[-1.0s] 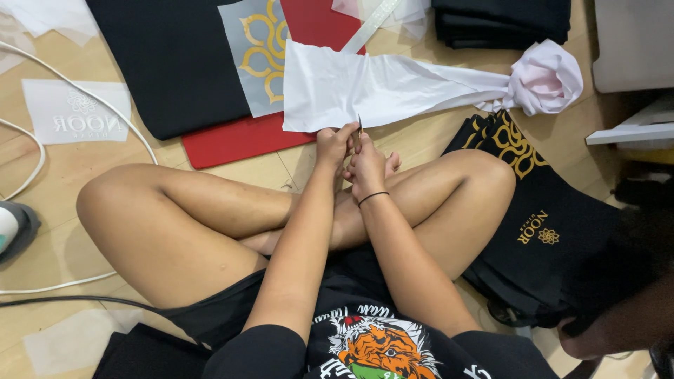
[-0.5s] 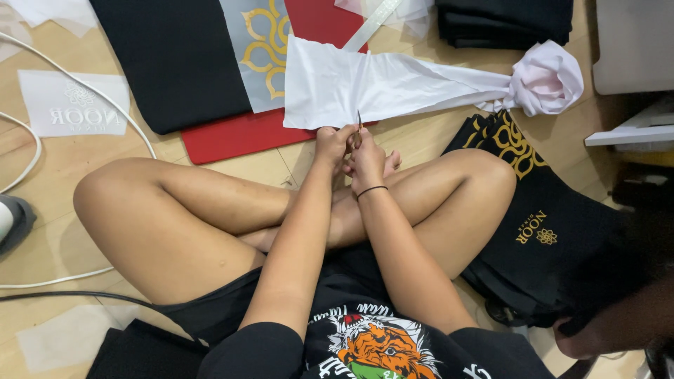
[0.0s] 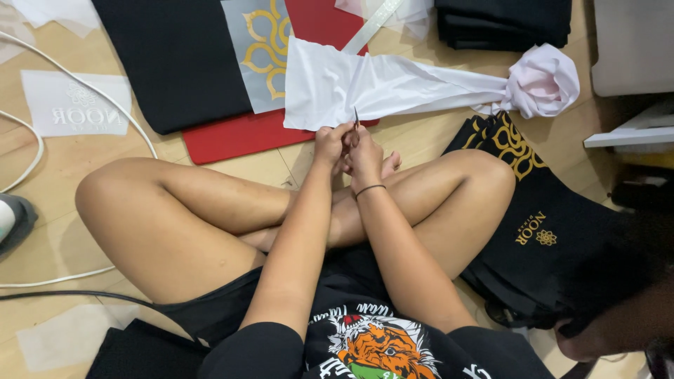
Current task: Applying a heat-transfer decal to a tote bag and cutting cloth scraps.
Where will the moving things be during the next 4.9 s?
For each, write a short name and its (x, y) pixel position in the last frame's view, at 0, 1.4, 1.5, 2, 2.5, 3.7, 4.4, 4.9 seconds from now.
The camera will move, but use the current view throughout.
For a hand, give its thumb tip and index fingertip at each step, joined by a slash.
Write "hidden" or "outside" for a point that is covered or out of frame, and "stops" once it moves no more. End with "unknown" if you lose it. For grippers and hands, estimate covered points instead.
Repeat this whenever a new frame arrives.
white knotted cloth: (419, 86) (418, 86) (417, 86) (420, 86) (420, 87) (411, 75) (409, 71) (397, 68)
small scissors: (356, 125) (357, 129) (357, 134) (357, 131) (357, 130) hidden hidden outside
left hand: (350, 123)/(347, 138) (347, 119)/(346, 131) (347, 118)/(347, 129) (348, 119)/(343, 135) (350, 123)/(345, 137) (355, 105)/(352, 116) (359, 101)/(360, 108) (353, 108)/(343, 113)
right hand: (361, 126)/(352, 142) (362, 135)/(356, 151) (364, 137)/(357, 154) (363, 135)/(356, 151) (364, 134)/(357, 149) (378, 113)/(360, 126) (388, 122)/(375, 136) outside

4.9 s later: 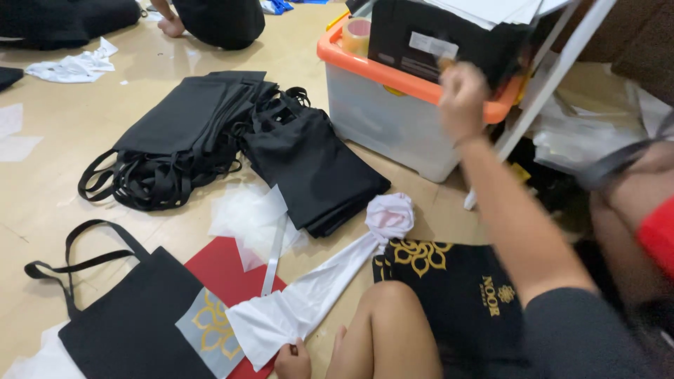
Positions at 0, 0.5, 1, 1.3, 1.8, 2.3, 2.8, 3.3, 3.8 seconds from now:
white knotted cloth: (325, 279) (327, 281) (333, 267) (342, 256) (346, 262) (346, 286) (324, 123) (284, 110) (284, 110)
left hand: (299, 337)/(296, 346) (291, 336)/(289, 345) (300, 334)/(299, 339) (325, 322)/(323, 323) (335, 347)/(333, 350) (345, 334)/(342, 329) outside outside outside

